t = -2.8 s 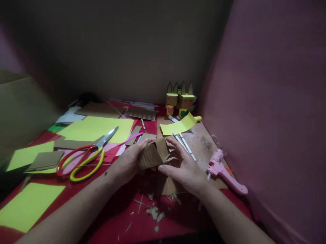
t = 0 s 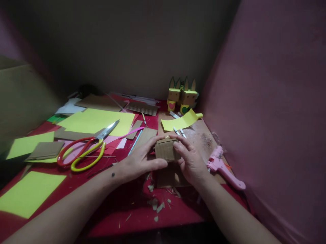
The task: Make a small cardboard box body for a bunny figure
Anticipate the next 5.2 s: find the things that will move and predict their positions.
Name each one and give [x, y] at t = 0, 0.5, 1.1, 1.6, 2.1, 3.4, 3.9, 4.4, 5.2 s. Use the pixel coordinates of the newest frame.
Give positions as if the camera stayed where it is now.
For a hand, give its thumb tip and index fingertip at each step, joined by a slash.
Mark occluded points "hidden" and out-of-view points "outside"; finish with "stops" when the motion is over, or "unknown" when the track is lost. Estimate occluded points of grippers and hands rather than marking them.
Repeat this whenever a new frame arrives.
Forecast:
folded brown cardboard strip: [165, 150] [165, 149] [167, 147] [169, 150] [169, 151] [178, 181] [177, 186] [167, 168] [161, 146]
ribbed corrugated cardboard strip: [171, 143] [171, 143] hidden hidden hidden hidden hidden hidden [167, 157]
left hand: [167, 159]/[169, 138] [168, 157]/[169, 137] [165, 159]/[170, 135] [163, 163]/[170, 136] [163, 166]/[169, 138] unknown
right hand: [173, 143]/[172, 137] [174, 144]/[172, 136] [174, 154]/[175, 138] [175, 166]/[178, 144] [179, 165]/[179, 146] [193, 217]/[195, 206] [202, 218]/[202, 211] [175, 189]/[174, 161] [166, 163]/[167, 134]

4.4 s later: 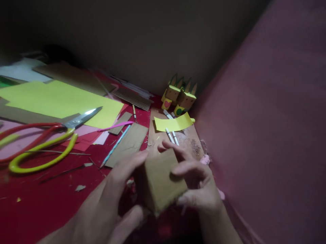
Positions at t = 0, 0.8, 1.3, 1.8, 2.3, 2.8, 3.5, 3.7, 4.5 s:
folded brown cardboard strip: [162, 180] [154, 149] [148, 141] [142, 136] [137, 132] [136, 135] stops
ribbed corrugated cardboard strip: hidden [161, 165] [154, 163] [154, 162] [161, 163] [158, 175] stops
pink hot glue gun: [207, 163] [207, 163] [207, 163] [207, 163] [207, 163] [207, 172] [206, 187] [200, 183] [192, 181]
right hand: [175, 213]/[178, 179] [160, 174]/[164, 138] [154, 173]/[157, 151] [149, 186]/[154, 161] [164, 190]/[161, 171] [205, 181]/[203, 165] [197, 194]/[190, 172] [191, 188]/[184, 168] [185, 188]/[179, 167]

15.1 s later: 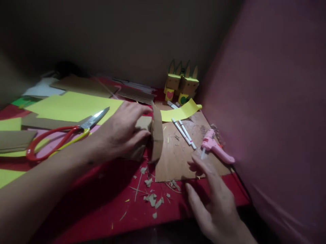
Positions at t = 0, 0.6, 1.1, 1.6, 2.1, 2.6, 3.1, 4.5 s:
folded brown cardboard strip: [143, 127] [143, 127] [147, 127] [154, 131] [165, 150] [169, 155] stops
ribbed corrugated cardboard strip: [157, 134] [175, 149] [172, 155] [172, 160] [173, 167] [175, 172] [172, 175] [172, 176]
left hand: [151, 130]/[154, 118] [153, 123]/[154, 117] [155, 137]/[155, 113] [158, 139]/[163, 121] [170, 160]/[179, 140] [174, 164]/[181, 145] [172, 164]/[182, 145] [176, 165]/[176, 153]
right hand: [191, 186]/[192, 160] [183, 162]/[181, 138] [174, 167]/[181, 145] [191, 173]/[191, 153] [186, 153]/[172, 133] [185, 161]/[173, 132] [181, 165]/[172, 133] [181, 159]/[172, 130]

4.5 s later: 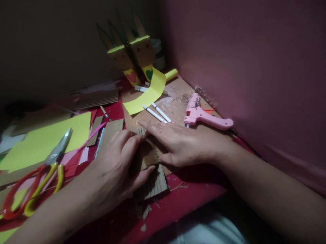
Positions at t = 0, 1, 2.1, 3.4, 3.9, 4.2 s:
folded brown cardboard strip: [147, 155] [149, 155] [132, 164] [118, 182] [85, 200] [55, 242]
ribbed corrugated cardboard strip: [155, 176] [157, 176] [148, 154] [130, 162] [106, 171] [88, 184]
left hand: [152, 166]/[151, 150] [153, 161]/[155, 150] [131, 131]/[127, 133] [101, 159]/[115, 157] [68, 170]/[73, 174] unknown
right hand: [161, 153]/[136, 124] [157, 155]/[133, 124] [162, 158]/[147, 120] [151, 164]/[136, 165] [136, 184]/[78, 213] unknown

